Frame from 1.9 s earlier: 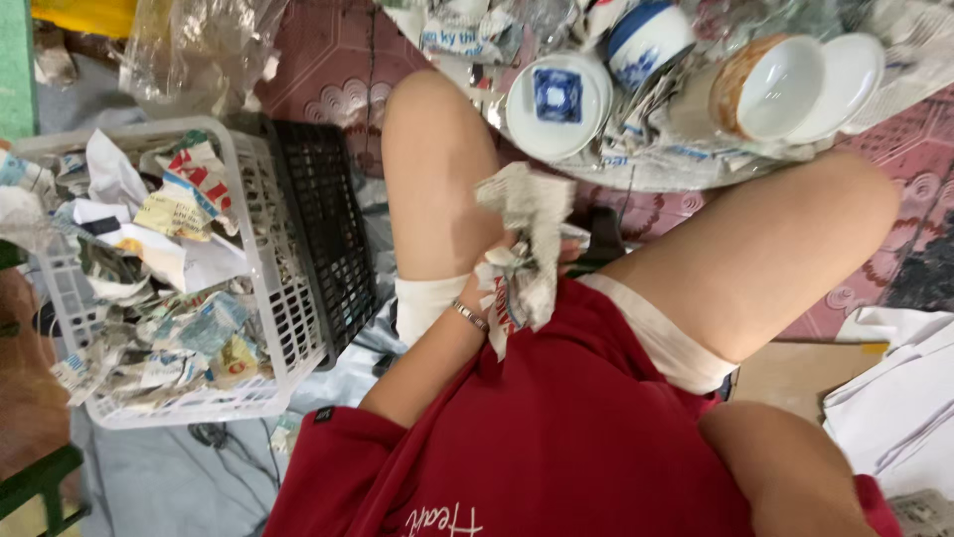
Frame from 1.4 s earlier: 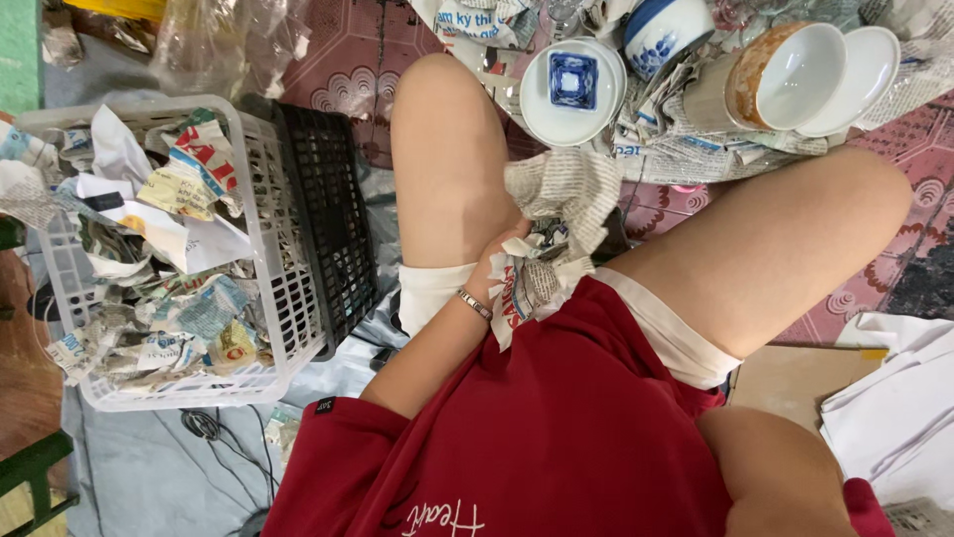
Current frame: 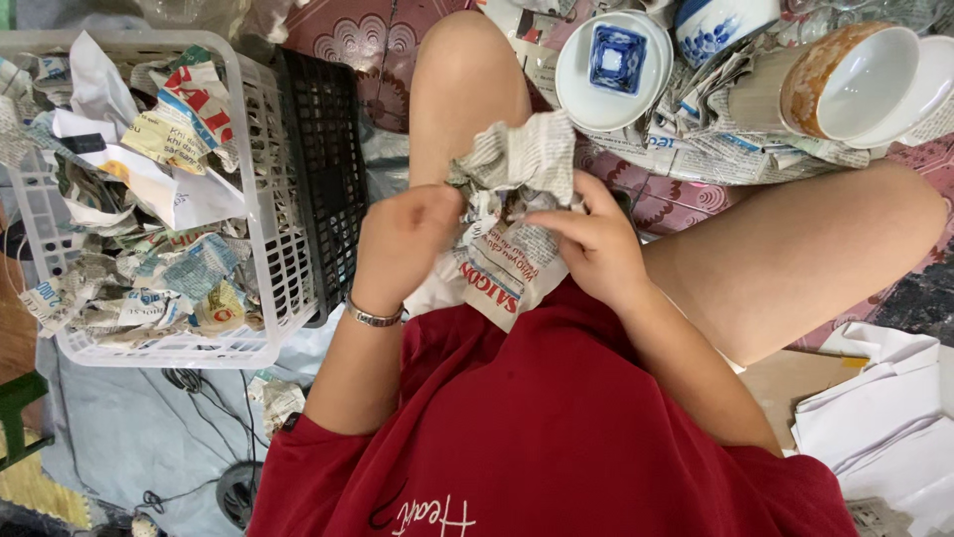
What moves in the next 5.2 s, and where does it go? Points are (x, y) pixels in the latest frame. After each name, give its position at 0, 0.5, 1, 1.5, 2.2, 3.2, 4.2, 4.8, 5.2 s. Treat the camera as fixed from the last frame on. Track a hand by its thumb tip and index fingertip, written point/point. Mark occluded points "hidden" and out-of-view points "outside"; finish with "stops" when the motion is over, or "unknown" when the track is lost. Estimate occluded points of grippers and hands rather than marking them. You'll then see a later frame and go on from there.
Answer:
Saigon newspaper sheet: (504, 221) (503, 211) (496, 196) (473, 215) (499, 228) (495, 188) (484, 216) (495, 211) (513, 203)
left hand: (464, 195)/(457, 196) (437, 203)/(440, 196) (390, 203)/(397, 208) (350, 179)/(342, 154) (499, 192)/(492, 127) (534, 220)/(542, 160) (420, 221)/(450, 205) (418, 226)/(411, 221) (533, 262)/(526, 212)
right hand: (557, 230)/(531, 214) (570, 207)/(570, 175) (594, 188)/(596, 158) (583, 202)/(582, 180) (580, 202)/(597, 150) (580, 212)/(568, 173) (583, 222)/(582, 225) (568, 176)/(571, 184) (561, 188)/(579, 191)

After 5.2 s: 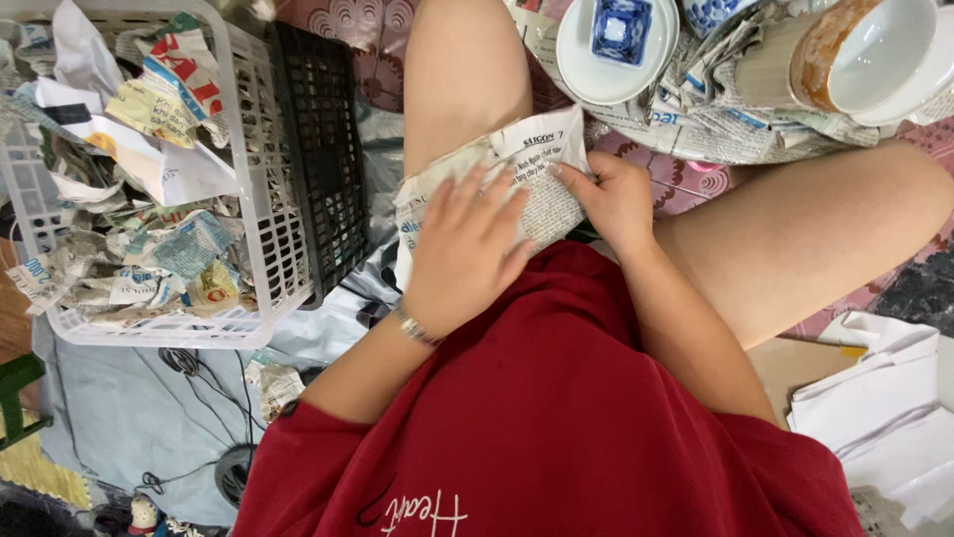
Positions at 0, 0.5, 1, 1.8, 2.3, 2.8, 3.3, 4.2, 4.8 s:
Saigon newspaper sheet: (507, 186) (510, 190) (521, 187) (507, 196) (463, 222) (482, 210) (482, 184) (485, 170) (489, 170)
left hand: (525, 246)/(519, 194) (534, 236)/(524, 175) (537, 228)/(527, 168) (533, 212)/(537, 182) (458, 267)/(445, 232) (455, 219)/(475, 194) (507, 201)/(518, 153) (453, 197)/(446, 187) (487, 206)/(466, 150)
right hand: (557, 172)/(575, 175) (578, 155)/(583, 164) (577, 258)/(561, 225) (566, 275)/(533, 265) (542, 266)/(500, 268) (545, 263)/(506, 255) (543, 251)/(520, 239) (537, 152)/(541, 173) (529, 161)/(536, 174)

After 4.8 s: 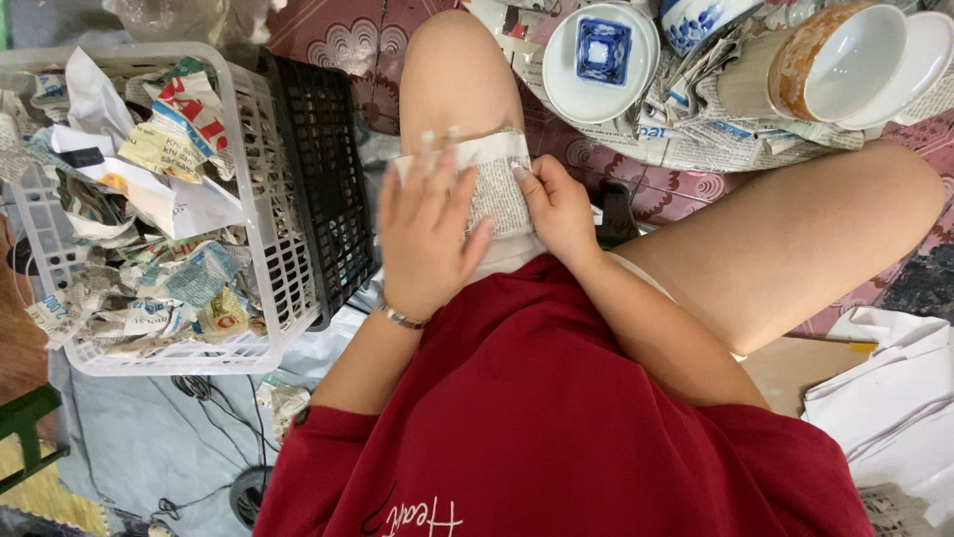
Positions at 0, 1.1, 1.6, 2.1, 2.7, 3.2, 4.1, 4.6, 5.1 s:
Saigon newspaper sheet: (484, 186) (495, 179) (509, 170) (487, 214) (485, 193) (487, 190) (596, 240) (642, 160) (746, 68)
orange patterned bowl stacked on ribbed beige cup: (812, 66) (812, 66) (812, 66) (812, 66) (812, 66) (812, 66) (812, 66) (812, 66) (851, 93)
left hand: (484, 223)/(460, 170) (504, 217)/(482, 151) (467, 243)/(389, 199) (467, 258)/(477, 239) (457, 192)/(437, 207) (459, 180)/(434, 185) (589, 261)/(582, 229) (652, 179)/(656, 143) (749, 94)/(749, 91)
right hand: (523, 176)/(531, 188) (519, 187)/(514, 177) (556, 248)/(544, 238) (539, 255)/(520, 230) (517, 174)/(529, 189) (522, 175)/(531, 173) (657, 245)/(661, 239) (789, 149)/outside (826, 126)/outside

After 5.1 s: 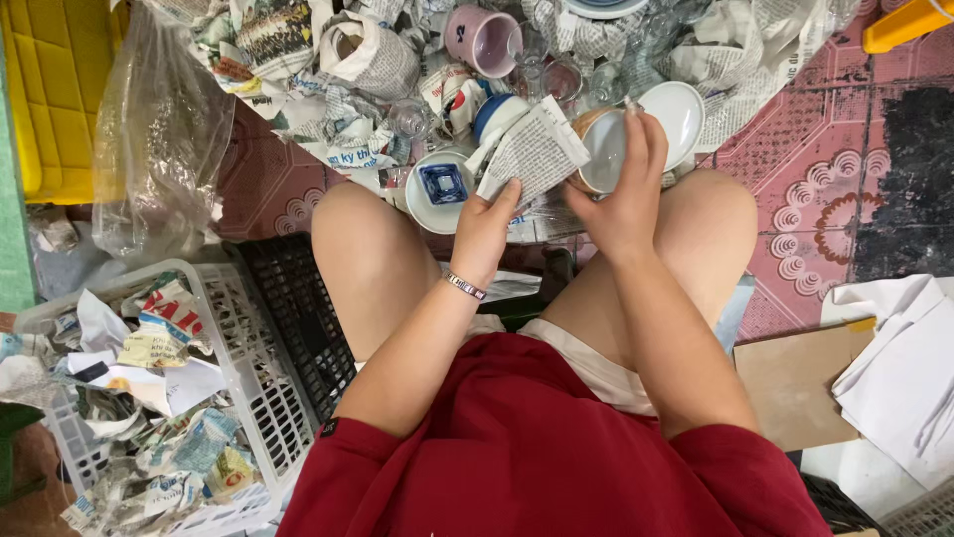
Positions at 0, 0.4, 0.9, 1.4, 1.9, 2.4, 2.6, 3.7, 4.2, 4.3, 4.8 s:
Saigon newspaper sheet: (534, 154) (545, 162) (525, 159) (538, 164) (519, 174) stops
orange patterned bowl stacked on ribbed beige cup: (602, 149) (640, 159) (680, 162) (599, 163) (583, 151) (578, 146) stops
left hand: (514, 182)/(525, 175) (525, 187)/(521, 189) (528, 184)/(516, 187) (539, 188)/(525, 170) (516, 254)/(518, 235) (431, 300)/(428, 289) (432, 295)/(427, 284) stops
right hand: (572, 185)/(634, 111) (604, 181)/(698, 131) (639, 177)/(753, 149) (572, 193)/(634, 135) (555, 194)/(597, 119) (553, 192)/(589, 126) (553, 191)/(592, 132) (563, 191)/(595, 136) stops

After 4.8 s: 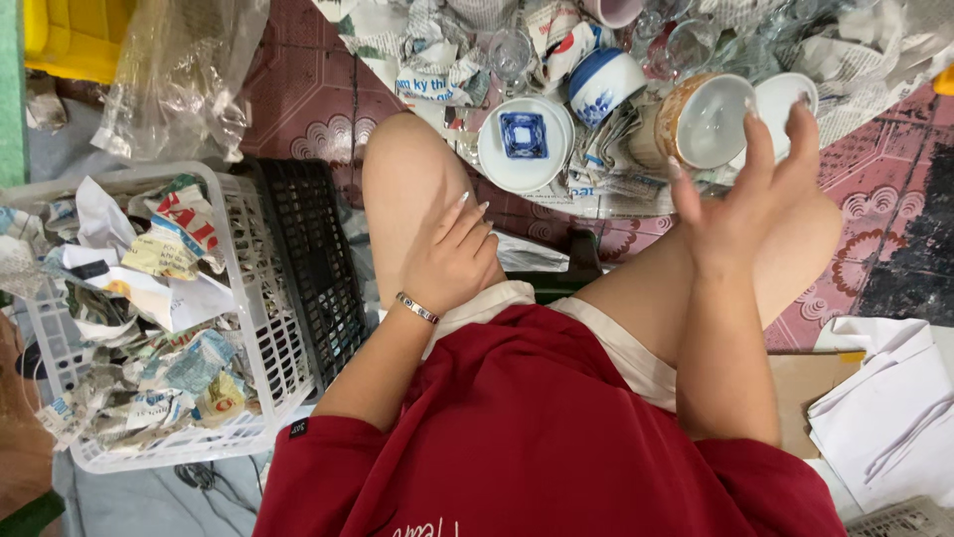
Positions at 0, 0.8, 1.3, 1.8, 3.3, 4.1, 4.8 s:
newspaper piece with light blue print: (432, 69) (432, 69) (432, 69) (413, 65) (490, 255) (483, 264) (460, 254)
left hand: (494, 251)/(489, 239) (485, 244)/(482, 231) (478, 237)/(477, 228) (474, 241)/(474, 229) (462, 240)/(513, 217) (460, 234)/(506, 219) (447, 221)/(486, 207)
right hand: (677, 167)/(754, 119) (539, 87)/(533, 2) (479, 98)/(456, 34) (420, 82)/(420, 69) (506, 289)/(506, 257) (480, 394)/(489, 368) (601, 220)/(610, 213)

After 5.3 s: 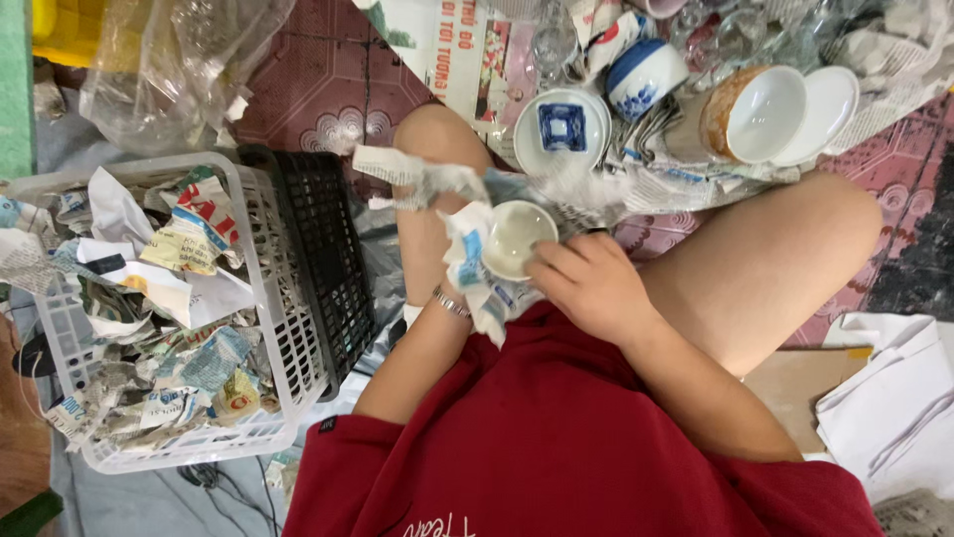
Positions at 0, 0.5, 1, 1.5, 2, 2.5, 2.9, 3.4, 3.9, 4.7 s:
newspaper piece with light blue print: (489, 265) (417, 235) (428, 227) (485, 219) (547, 249) (585, 218) (569, 229) (534, 277) (493, 286) (472, 264)
small cream cup: (519, 240) (460, 82) (485, 39) (477, 62) stops
torn newspaper strip: (414, 176) (307, 282) (345, 245) (395, 258) (362, 267) (329, 272) (221, 310) (210, 326) hidden hidden
left hand: (497, 207)/(533, 201) (374, 278)/(380, 243) (385, 272)/(405, 244) (456, 269)/(470, 245) (360, 269)/(383, 257) (313, 269)/(334, 265) (191, 309)/(199, 318) (254, 327)/(253, 320) (300, 295)/(301, 269) (446, 330)/(450, 305)
right hand: (542, 286)/(531, 268) (472, 130)/(482, 125) (478, 98)/(476, 83) (508, 235)/(507, 211) (593, 217)/(596, 207) (652, 191)/(652, 177) (662, 187)/(665, 178) (598, 209)/(595, 193) (544, 226)/(531, 213) (538, 308)/(517, 290)

